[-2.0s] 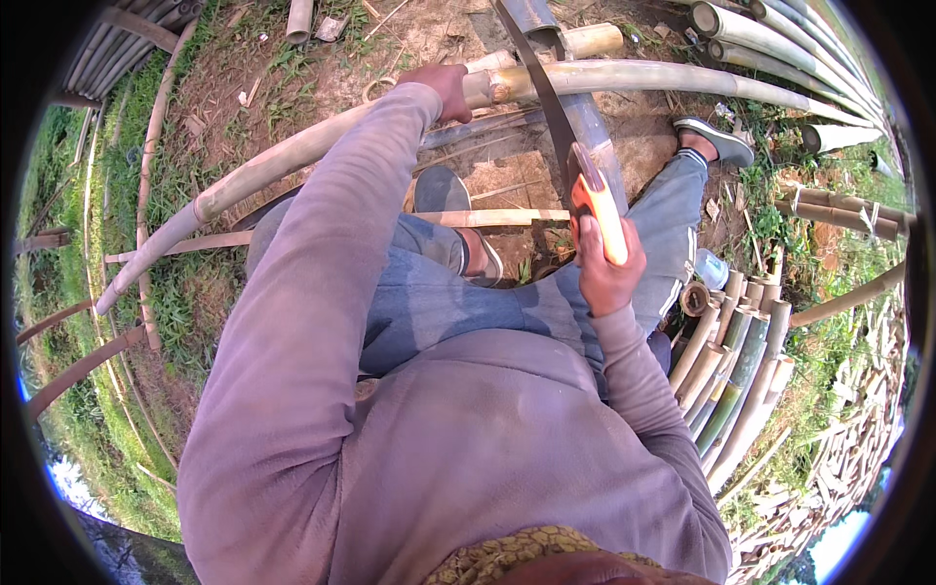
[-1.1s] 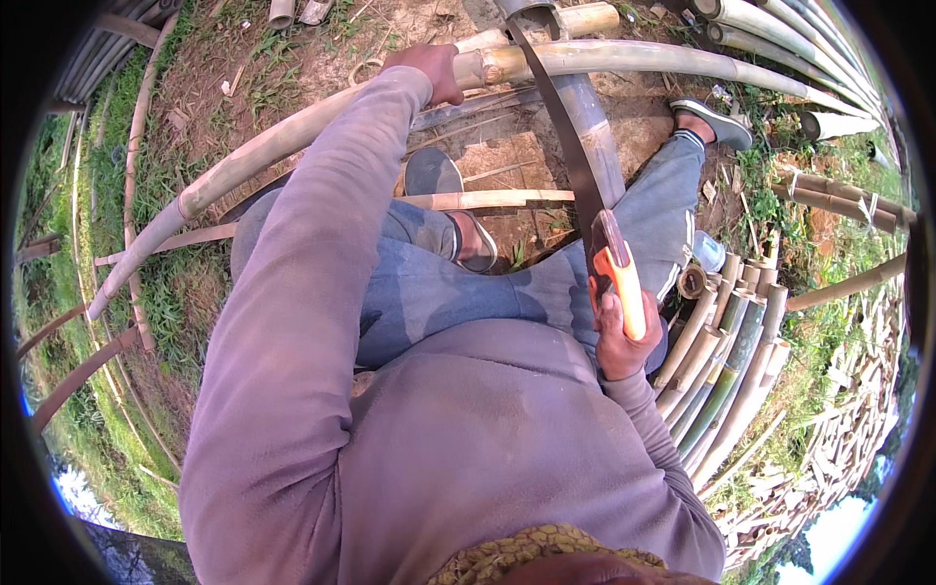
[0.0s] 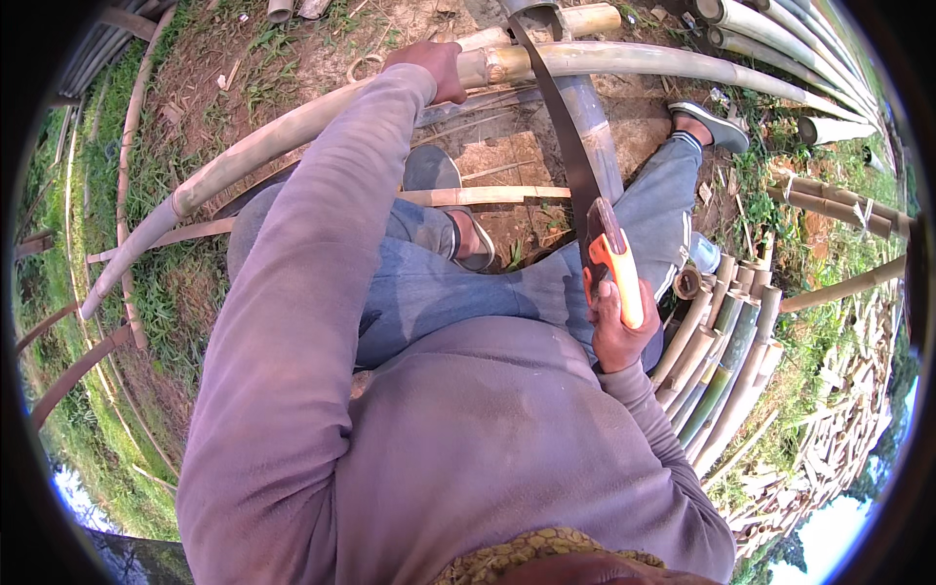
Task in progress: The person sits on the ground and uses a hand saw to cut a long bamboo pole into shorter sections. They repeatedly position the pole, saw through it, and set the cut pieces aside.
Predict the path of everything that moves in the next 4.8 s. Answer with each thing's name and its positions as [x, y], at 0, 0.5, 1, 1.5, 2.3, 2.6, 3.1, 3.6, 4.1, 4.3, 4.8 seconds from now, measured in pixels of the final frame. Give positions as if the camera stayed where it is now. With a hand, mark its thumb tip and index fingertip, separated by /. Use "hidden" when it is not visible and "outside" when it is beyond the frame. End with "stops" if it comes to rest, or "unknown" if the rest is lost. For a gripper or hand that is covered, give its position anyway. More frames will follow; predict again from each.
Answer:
hand saw with orange handle: [588, 197] [588, 204] [593, 203] [589, 195] [549, 50] [587, 195] [591, 197] [590, 190] [593, 196] [560, 65] [564, 64]
long bamboo pole: [570, 58] [570, 59] [571, 60] [569, 62] [611, 63] [567, 64] [569, 64] [567, 62] [570, 60] [596, 64] [592, 62]
right hand: [599, 270]/[602, 268] [610, 280]/[613, 278] [615, 276]/[615, 276] [622, 272]/[623, 270] [564, 97]/[566, 98] [604, 250]/[606, 244] [612, 255]/[614, 252] [609, 252]/[612, 245] [601, 270]/[608, 258] [558, 114]/[564, 118] [556, 111]/[565, 112]

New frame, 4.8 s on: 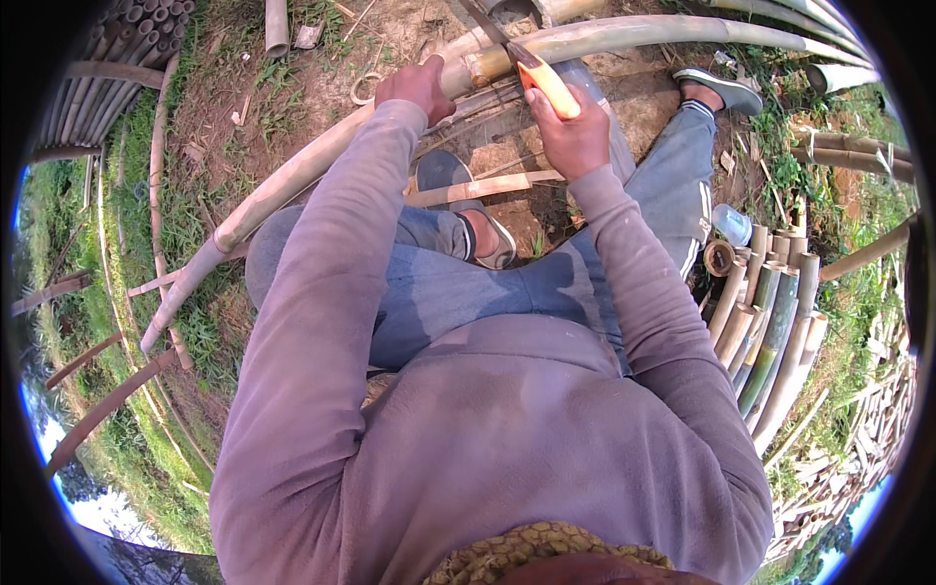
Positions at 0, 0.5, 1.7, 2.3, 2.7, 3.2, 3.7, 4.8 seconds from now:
hand saw with orange handle: [509, 47] [517, 56] [548, 145] [519, 135] stops
long bamboo pole: [567, 41] [566, 41] [545, 43] [656, 18] stops
shorter bamboo section: hidden hidden hidden [253, 211] [303, 178] [319, 86] [343, 70] outside
left hand: [448, 105]/[434, 74] [447, 103]/[433, 72] [429, 113]/[412, 79] [459, 136]/[457, 95] [196, 255]/[215, 264] [303, 69]/[309, 67] [400, 63]/[398, 73] [351, 86]/[387, 89]
right hand: [533, 96]/[544, 95] [537, 105]/[549, 107] [566, 201]/[581, 197] [498, 117]/[479, 63] [616, 103]/[603, 50] [687, 213]/[694, 168] [706, 256]/[716, 214] [374, 79]/[402, 72]

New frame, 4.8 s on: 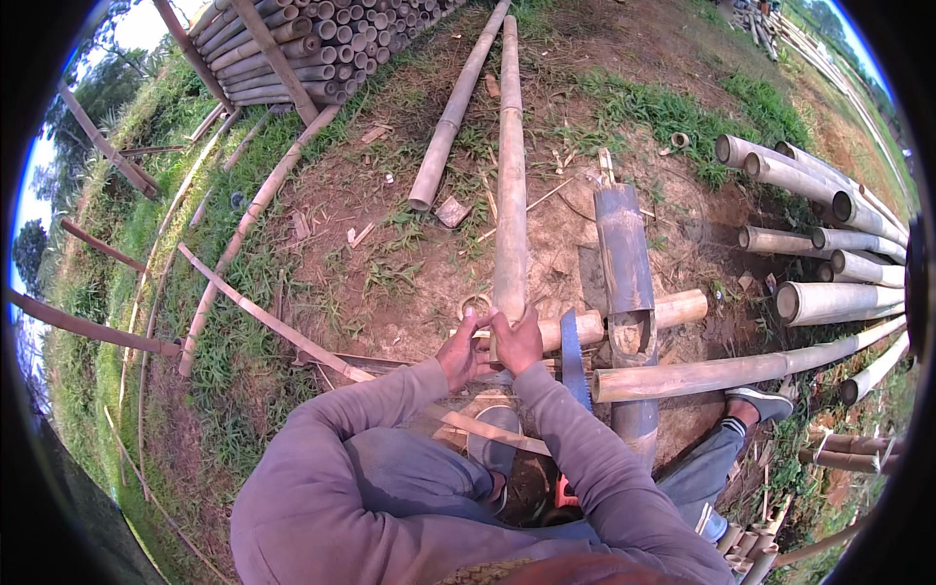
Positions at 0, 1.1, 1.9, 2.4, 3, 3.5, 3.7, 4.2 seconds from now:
long bamboo pole: [739, 370] [739, 370] [739, 370] [727, 374] [534, 356] [435, 302] [433, 302] [421, 302]
shorter bamboo section: [512, 183] [464, 162] [439, 111] stops
thin flat bamboo strip: [336, 363] [336, 363] [336, 363] [336, 363] [336, 363] [336, 363] [329, 356] [312, 395]
left hand: [470, 309]/[496, 319] [431, 352]/[422, 327] [536, 361]/[536, 332] [437, 386]/[457, 342] [331, 350]/[339, 338] [290, 315]/[288, 316] [350, 347]/[333, 350] [324, 372]/[333, 382]
right hand: [491, 313]/[516, 311] [434, 232]/[453, 226] [609, 456]/[620, 444] [661, 425]/[665, 419] [447, 388]/[446, 371] [597, 345]/[596, 306] [591, 335]/[587, 299] [566, 336]/[568, 299]

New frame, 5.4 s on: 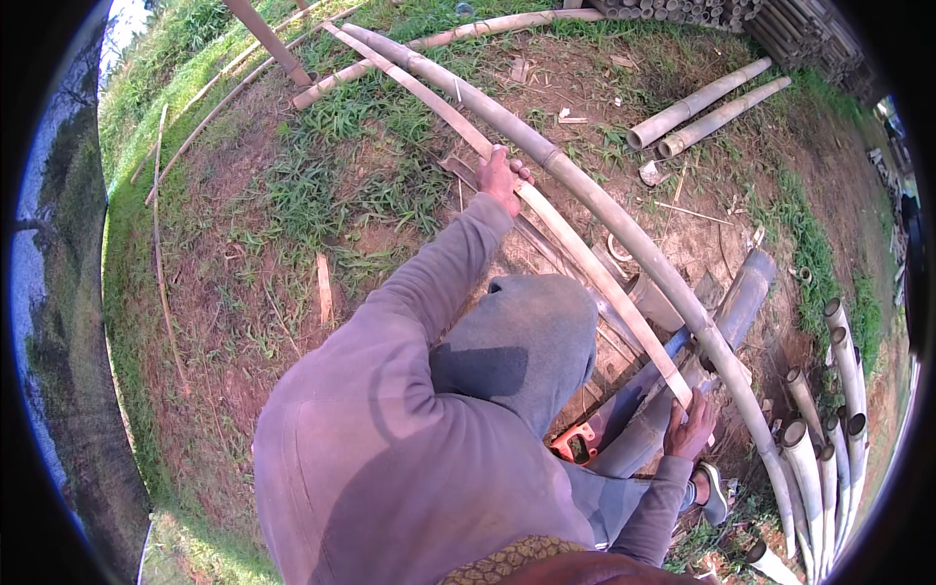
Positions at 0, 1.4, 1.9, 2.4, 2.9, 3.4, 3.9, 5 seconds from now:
hand saw with orange handle: [622, 402] [622, 402] [605, 388] [608, 391] [638, 491] [650, 482] [643, 480] [683, 501]
long bamboo pole: [622, 222] [691, 322] [702, 336] [710, 344] [711, 345] [712, 347] [708, 342] [707, 334]
thin flat bamboo strip: [524, 190] [650, 245] [679, 271] [683, 283] [689, 293] [693, 301] [698, 311] [647, 481]
left hand: [498, 148]/[503, 153] [626, 280]/[668, 260] [647, 273]/[667, 261] [656, 283]/[678, 277] [658, 277]/[678, 270] [657, 275]/[678, 268] [657, 273]/[677, 267] [601, 328]/[640, 320]
right hand: [673, 405]/[694, 391] [712, 356]/[724, 345] [547, 439]/[552, 436] [542, 450]/[559, 437] [591, 542]/[600, 540] [616, 531]/[611, 528] [611, 527]/[606, 526] [645, 550]/[636, 542]

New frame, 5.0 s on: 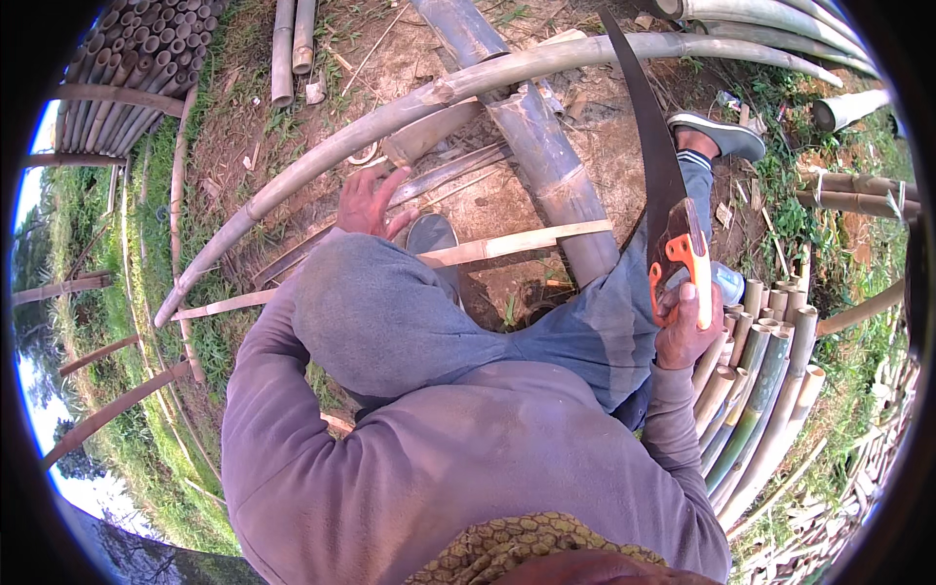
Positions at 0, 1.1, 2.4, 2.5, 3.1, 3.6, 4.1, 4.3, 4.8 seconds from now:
hand saw with orange handle: [665, 190] [598, 180] [584, 165] [573, 150] [588, 181] [574, 148] [585, 138] [583, 130] [566, 88]
long bamboo pole: [461, 85] [481, 124] [517, 99] [516, 97] [512, 101] [505, 114] [491, 116] stops
left hand: [406, 214]/[405, 172] [441, 167]/[441, 112] [528, 102]/[496, 93] [528, 101]/[495, 92] [529, 103]/[496, 94] [505, 131]/[473, 83] [457, 146]/[452, 119] stops
right hand: [694, 285]/[683, 281] [621, 258]/[639, 229] [619, 239]/[630, 208] [610, 222]/[622, 190] [618, 249]/[630, 219] [601, 215]/[616, 184] [612, 200]/[629, 170] [619, 208]/[634, 180] [596, 143]/[608, 120]

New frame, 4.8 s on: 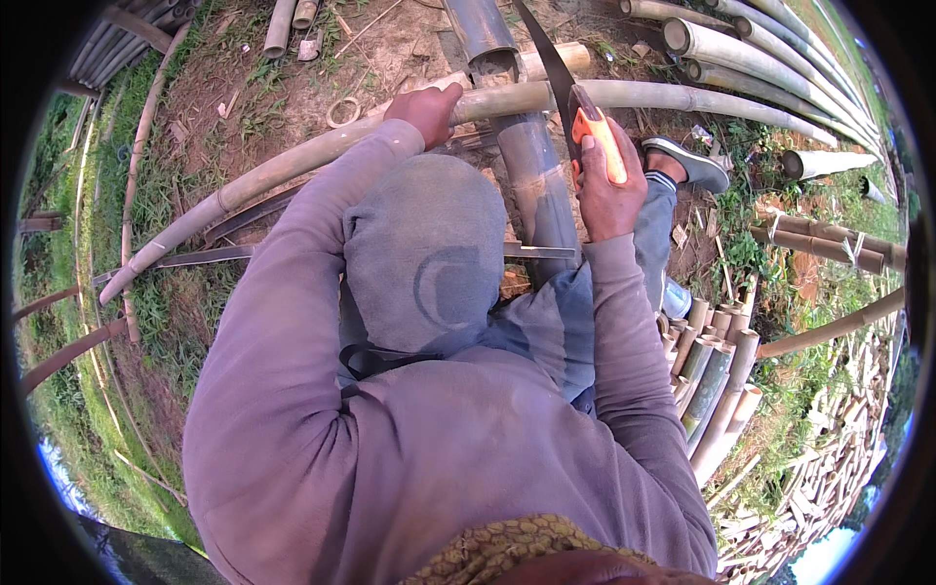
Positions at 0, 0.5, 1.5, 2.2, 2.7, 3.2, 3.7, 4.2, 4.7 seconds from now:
hand saw with orange handle: [567, 91] [588, 202] [589, 215] [570, 134] [576, 150] [598, 197] [577, 99] stops
right hand: [585, 145]/[599, 127] [603, 268]/[626, 239] [601, 281]/[624, 252] [590, 212]/[608, 188] [596, 227]/[615, 201] [610, 291]/[639, 255] [600, 160]/[617, 141] [591, 151]/[608, 134] [596, 166]/[611, 150]

